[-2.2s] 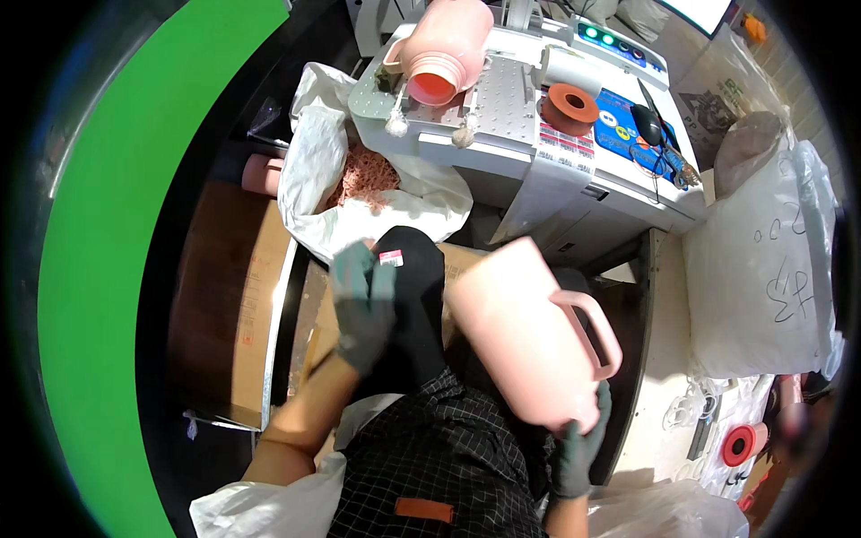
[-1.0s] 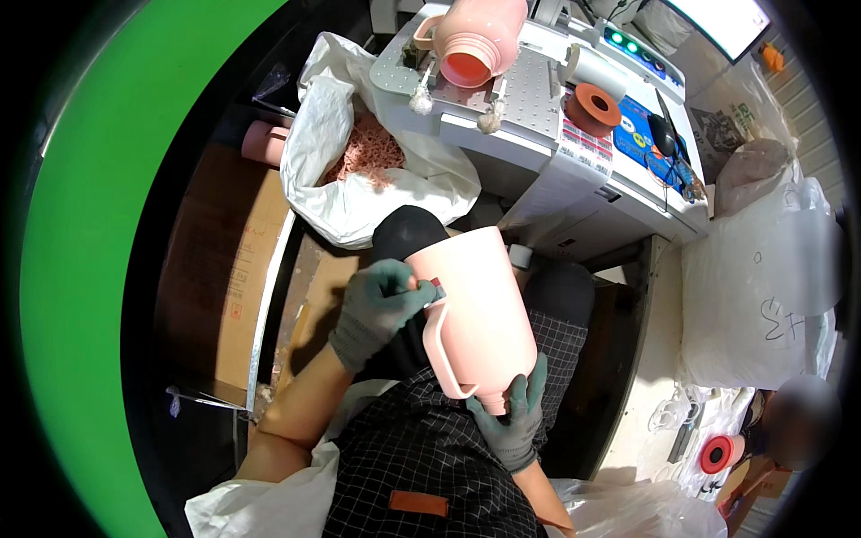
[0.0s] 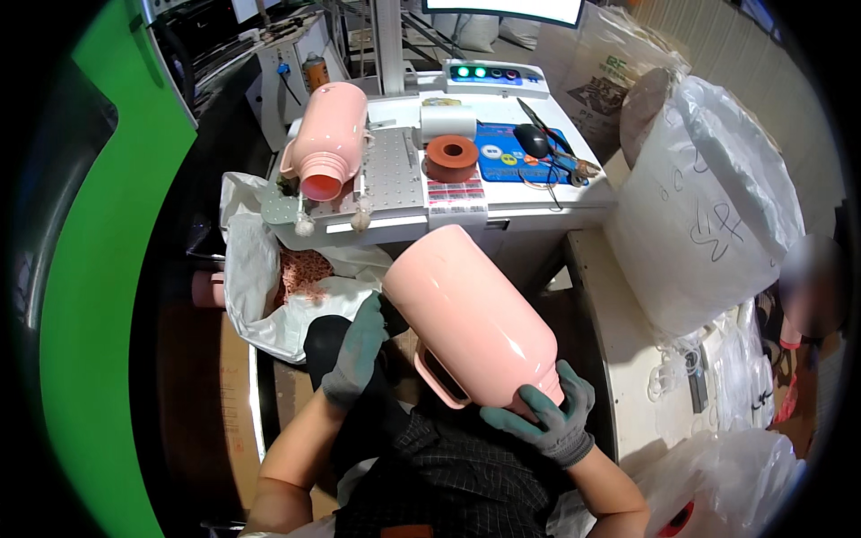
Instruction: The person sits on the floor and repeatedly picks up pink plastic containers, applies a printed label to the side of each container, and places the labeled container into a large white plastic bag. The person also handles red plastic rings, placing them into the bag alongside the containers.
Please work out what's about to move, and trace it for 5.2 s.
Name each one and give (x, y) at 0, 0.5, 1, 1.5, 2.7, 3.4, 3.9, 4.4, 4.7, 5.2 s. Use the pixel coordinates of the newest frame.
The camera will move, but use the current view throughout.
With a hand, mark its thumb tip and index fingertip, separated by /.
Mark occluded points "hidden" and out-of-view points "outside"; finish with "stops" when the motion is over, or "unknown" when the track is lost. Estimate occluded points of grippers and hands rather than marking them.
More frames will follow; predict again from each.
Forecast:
pink plastic jug with handle: (468, 320) (429, 389) (424, 393) (414, 381) (465, 188) (330, 137) (342, 137) stops
pink plastic jug with handle: (330, 136) (330, 136) (330, 136) (330, 136) (319, 394) (353, 431) (347, 429) (415, 419) (452, 448) (445, 421)
red plastic ring base: (677, 519) (677, 519) (677, 519) (677, 519) (677, 519) (677, 519) (677, 519) (677, 519) (677, 519) outside
left hand: (385, 324)/(392, 289) (420, 337)/(420, 339) (410, 355)/(408, 347) (386, 318)/(383, 339) (337, 416)/(326, 406) (366, 424)/(362, 371) (355, 431)/(362, 372) (403, 327)/(401, 325) (396, 372)/(419, 326) (392, 333)/(404, 313)
right hand: (491, 415)/(492, 406) (443, 465)/(458, 391) (416, 445)/(439, 386) (430, 453)/(455, 397) (528, 247)/(547, 195) (358, 189)/(340, 130) (354, 227)/(375, 163) (641, 513)/(655, 503) (665, 518)/(657, 534) outside

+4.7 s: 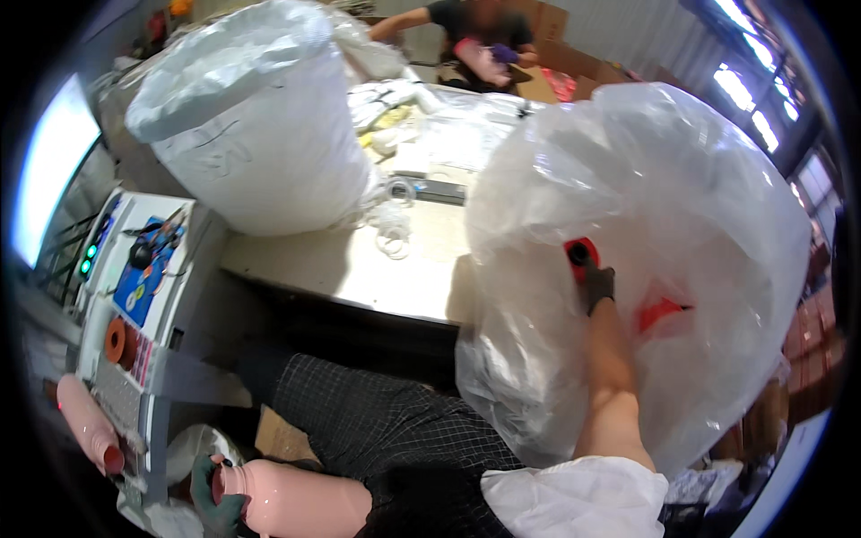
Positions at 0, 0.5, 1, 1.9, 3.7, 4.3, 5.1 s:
pink plastic jug with handle: (296, 500) (292, 487) (303, 438) (311, 421) (409, 114) stops
red plastic ring base: (581, 257) (627, 262) (295, 354) (304, 340) (385, 122) stops
large clear plastic bag: (632, 276) (632, 276) (632, 276) (632, 276) (654, 190) (662, 233) hidden
left hand: (239, 495)/(216, 456) (223, 475)/(216, 455) (269, 484)/(260, 474) (253, 492)/(248, 482) (296, 427)/(295, 433) (302, 431)/(301, 437) outside
right hand: (585, 258)/(602, 268) (649, 256)/(652, 259) (316, 350)/(307, 329) (318, 343)/(303, 333) (756, 148)/(744, 143) (679, 276)/(697, 281) (302, 498)/(287, 498)

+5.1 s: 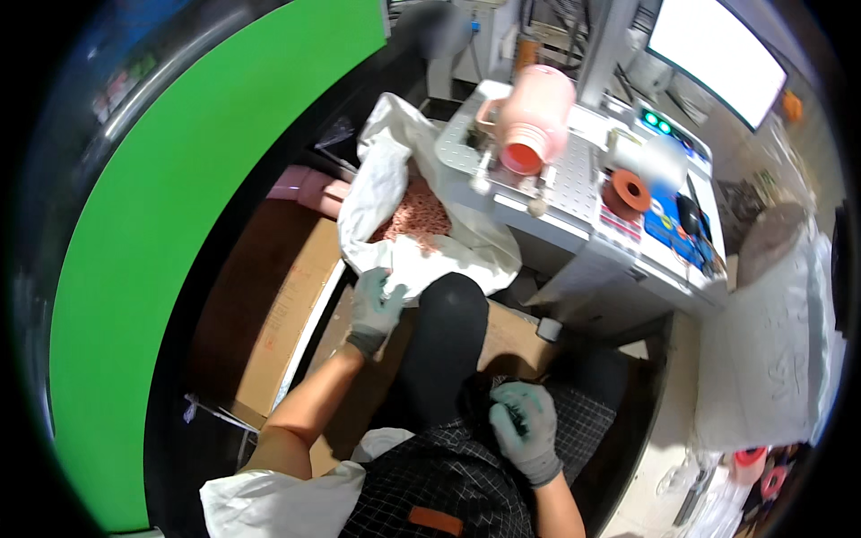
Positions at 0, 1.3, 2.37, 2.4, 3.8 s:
pink plastic jug with handle: (309, 190) (338, 199) (575, 432) (572, 431) (563, 362)
left hand: (400, 289)/(389, 277) (332, 222)/(322, 217) (531, 347)/(529, 349) (531, 347)/(529, 350) (514, 422)/(524, 376)
right hand: (496, 409)/(500, 396) (473, 401)/(473, 398) (518, 440)/(544, 426) (516, 440)/(541, 426) (637, 383)/(631, 372)

